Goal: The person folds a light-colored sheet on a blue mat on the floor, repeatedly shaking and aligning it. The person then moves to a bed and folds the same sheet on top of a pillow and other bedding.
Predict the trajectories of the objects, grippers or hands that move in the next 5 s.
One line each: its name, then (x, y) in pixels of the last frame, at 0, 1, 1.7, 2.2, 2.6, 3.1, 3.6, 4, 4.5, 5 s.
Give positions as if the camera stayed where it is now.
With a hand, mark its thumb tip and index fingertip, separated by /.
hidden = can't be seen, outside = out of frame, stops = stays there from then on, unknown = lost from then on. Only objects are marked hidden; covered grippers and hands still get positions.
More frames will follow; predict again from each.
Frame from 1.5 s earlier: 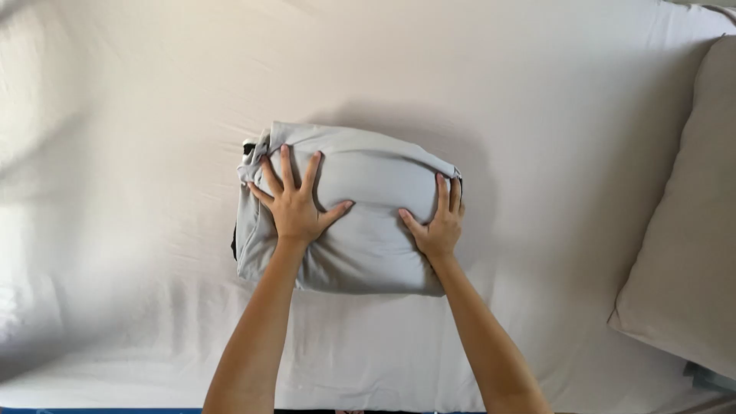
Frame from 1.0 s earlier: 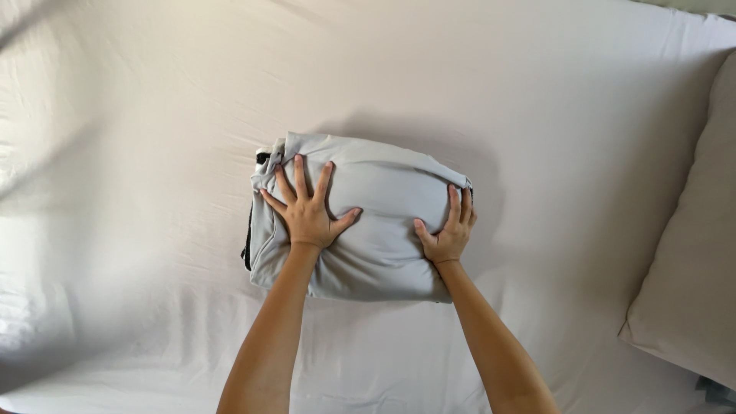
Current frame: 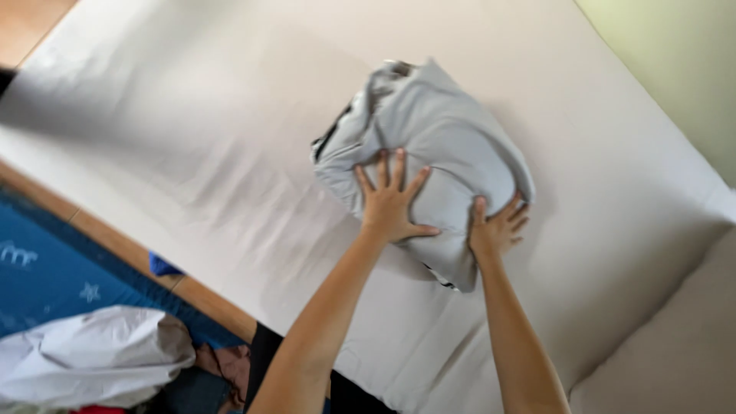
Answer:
pale pink fitted sheet: (98, 356) (98, 356) (93, 331) (61, 354) outside outside outside outside outside outside
folded grey bedding bundle: (425, 170) (158, 228) hidden hidden hidden hidden hidden hidden hidden hidden
left hand: (437, 237)/(427, 167) outside outside outside outside outside outside outside unknown
right hand: (477, 199)/(520, 194) (124, 370)/(120, 362) (133, 315)/(137, 309) (117, 348)/(125, 332) outside unknown

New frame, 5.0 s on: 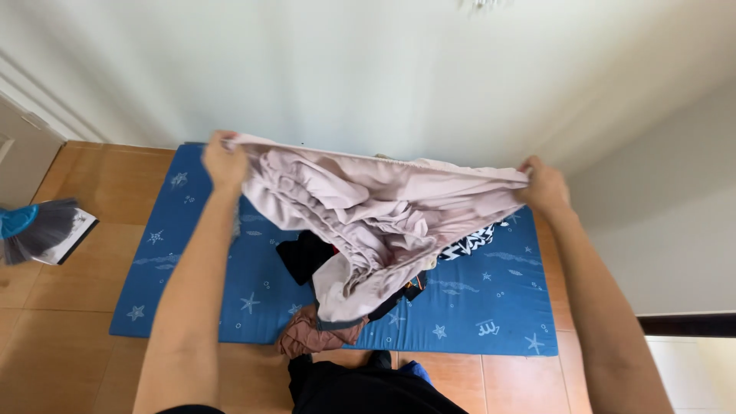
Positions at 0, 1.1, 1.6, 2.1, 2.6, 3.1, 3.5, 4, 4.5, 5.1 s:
pale pink fitted sheet: (368, 219) (362, 180) (337, 225) (336, 232) (347, 186) (352, 192) (382, 194) (386, 243) (364, 255) (357, 199)
left hand: (237, 146)/(234, 136) (161, 66)/(164, 55) (314, 202)/(283, 204) (320, 167)/(331, 165) (282, 70)/(370, 65) (298, 97)/(312, 100) (315, 124)/(322, 127) (378, 187)/(386, 177) (396, 193)/(393, 201) (271, 131)/(283, 119)
right hand: (518, 192)/(523, 172) (561, 118)/(556, 115) (439, 190)/(445, 191) (364, 252)/(365, 242) (382, 154)/(399, 119) (473, 117)/(471, 109) (478, 123)/(477, 128) (413, 186)/(414, 179) (374, 204)/(365, 172) (467, 113)/(460, 110)

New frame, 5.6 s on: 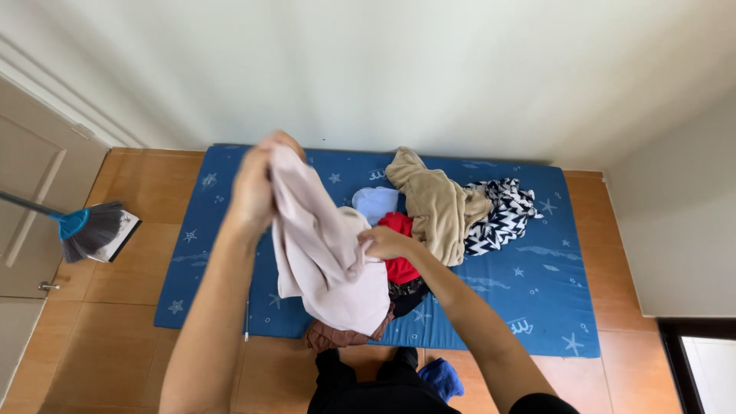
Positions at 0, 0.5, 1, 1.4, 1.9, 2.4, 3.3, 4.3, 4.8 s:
pale pink fitted sheet: (328, 253) (329, 270) (337, 254) (342, 260) (301, 233) (338, 216) (363, 195) (422, 235) (332, 201)
left hand: (275, 150)/(294, 159) (270, 206)/(280, 217) (346, 215)/(343, 206) (357, 192)/(348, 178) (154, 162)/(143, 160) (104, 93)/(99, 90) (229, 67)/(222, 45) (430, 170)/(437, 161) (157, 7)/outside
right hand: (366, 246)/(358, 231) (332, 241)/(323, 244) (360, 198)/(367, 195) (376, 202)/(379, 195) (456, 214)/(466, 185) (464, 206)/(476, 205) (563, 139)/(520, 134) (448, 204)/(435, 179) (443, 281)/(449, 253)

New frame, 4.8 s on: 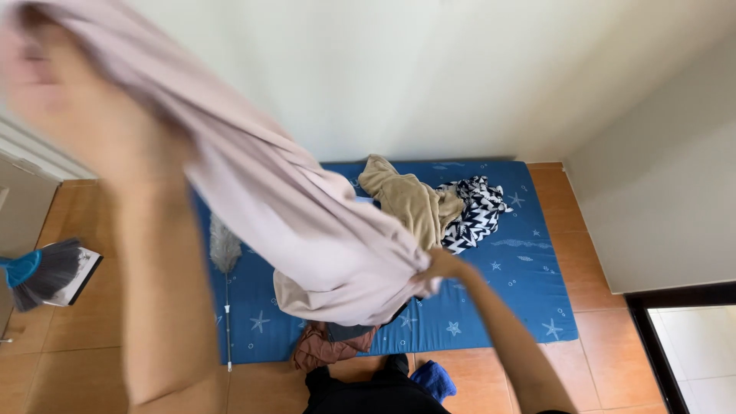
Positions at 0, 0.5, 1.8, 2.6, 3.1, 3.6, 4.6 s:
pale pink fitted sheet: (293, 213) (287, 216) (345, 221) (403, 216) (386, 244) (356, 211) (365, 238)
left hand: (73, 32)/(93, 20) (54, 104)/(54, 99) (141, 159)/(162, 161) (378, 222)/(352, 190) (329, 208)/(335, 202) (248, 153)/(268, 143) (280, 140)/(279, 123)
right hand: (415, 280)/(420, 252) (484, 183)/(472, 177) (509, 172)/(509, 155) (480, 154)/(462, 128) (468, 186)/(460, 161) (490, 218)/(465, 198) (454, 247)/(435, 245)

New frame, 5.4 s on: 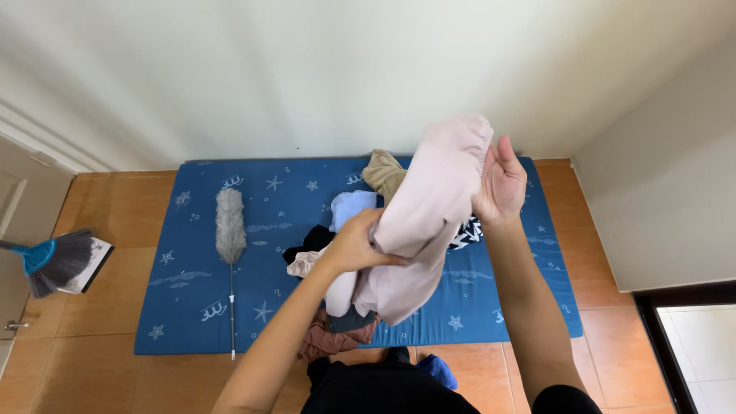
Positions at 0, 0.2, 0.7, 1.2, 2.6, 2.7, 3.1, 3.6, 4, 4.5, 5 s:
pale pink fitted sheet: (414, 224) (411, 222) (400, 246) (371, 273) (337, 249) (333, 236) (355, 269) (356, 271) (355, 268) (355, 243) (377, 243)
left hand: (400, 261)/(391, 214) (372, 223)/(377, 202) (367, 223)/(367, 220) (383, 220)/(390, 219) (44, 171)/(78, 161) (36, 162)/(67, 152) (142, 200)/(148, 195) (132, 203)/(139, 195) (188, 164)/(191, 150) (348, 166)/(348, 159) (373, 223)/(374, 214)
right hand: (507, 136)/(474, 120) (506, 139)/(471, 128) (482, 167)/(481, 159) (378, 228)/(381, 203) (577, 134)/(571, 131) (612, 123)/(599, 121) (562, 178)/(562, 177) (601, 186)/(597, 192) (544, 144)/(554, 141) (358, 178)/(357, 164) (406, 153)/(399, 161)

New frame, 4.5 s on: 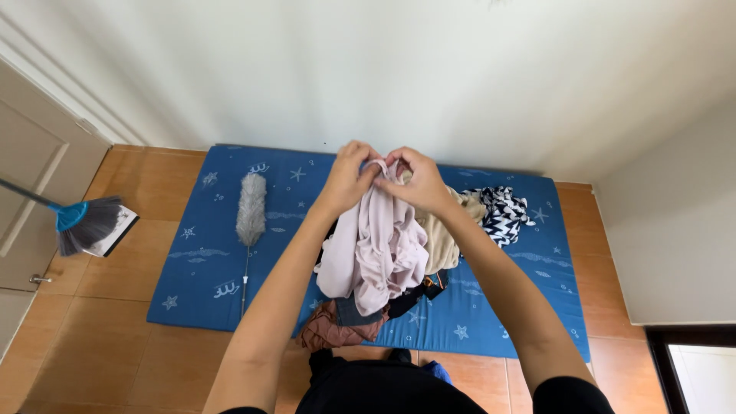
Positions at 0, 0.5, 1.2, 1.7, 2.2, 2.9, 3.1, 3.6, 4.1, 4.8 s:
pale pink fitted sheet: (374, 241) (393, 245) (412, 230) (423, 259) (459, 223) (447, 191) (441, 196) (457, 191) (456, 209) (468, 189)
left hand: (377, 165)/(378, 158) (391, 225)/(393, 217) (352, 179)/(354, 167) (448, 222)/(462, 213) (387, 142)/(390, 137) (406, 240)/(418, 231) (444, 272)/(456, 257) (410, 220)/(394, 200) (423, 267)/(408, 255) (344, 175)/(342, 178)
right hand: (384, 178)/(386, 164) (434, 159)/(426, 166) (509, 147)/(505, 161) (456, 194)/(483, 200) (587, 158)/(595, 177) (535, 84)/(547, 109) (531, 82)/(544, 107) (555, 83)/(562, 109) (529, 100)/(538, 123) (726, 73)/(707, 101)

